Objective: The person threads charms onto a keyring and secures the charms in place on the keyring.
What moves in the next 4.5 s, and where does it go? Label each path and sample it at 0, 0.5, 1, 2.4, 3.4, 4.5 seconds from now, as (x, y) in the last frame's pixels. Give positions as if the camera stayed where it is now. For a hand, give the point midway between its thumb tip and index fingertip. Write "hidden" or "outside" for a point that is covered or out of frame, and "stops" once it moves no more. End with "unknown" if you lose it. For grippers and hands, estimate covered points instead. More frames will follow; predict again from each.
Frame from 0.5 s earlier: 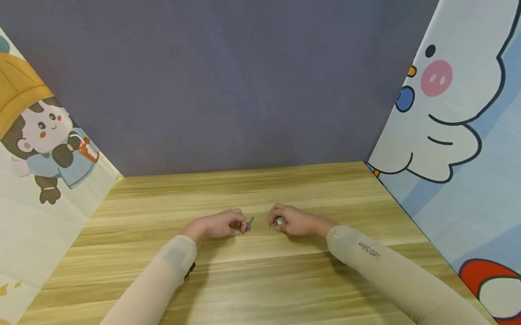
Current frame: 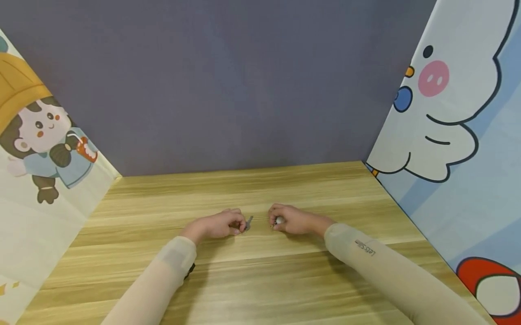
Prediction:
metal key with keyring: (248, 223) (248, 223) (249, 222) (260, 198) (265, 208) (266, 210)
white astronaut charm: (279, 220) (281, 220) (287, 227) (266, 214) (270, 217) (280, 217)
left hand: (242, 235) (242, 235) (243, 229) (260, 194) (262, 205) (272, 202)
right hand: (274, 230) (275, 229) (273, 225) (268, 195) (273, 201) (274, 203)

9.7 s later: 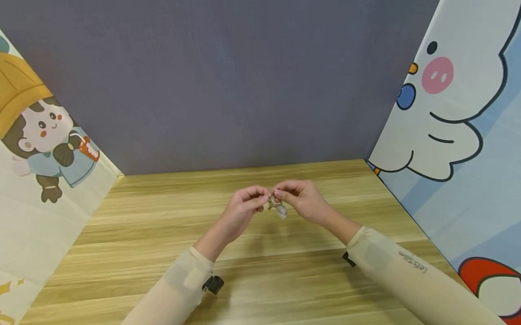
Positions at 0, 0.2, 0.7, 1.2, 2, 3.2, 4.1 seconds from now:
metal key with keyring: (271, 204) (270, 207) (271, 207) (270, 207) (269, 203) (265, 218) (251, 216)
white astronaut charm: (282, 211) (280, 213) (280, 214) (280, 213) (279, 216) (292, 222) (289, 212)
left hand: (271, 198) (272, 199) (273, 200) (273, 203) (269, 202) (267, 223) (260, 221)
right hand: (275, 195) (275, 199) (274, 199) (274, 198) (275, 199) (288, 229) (286, 217)

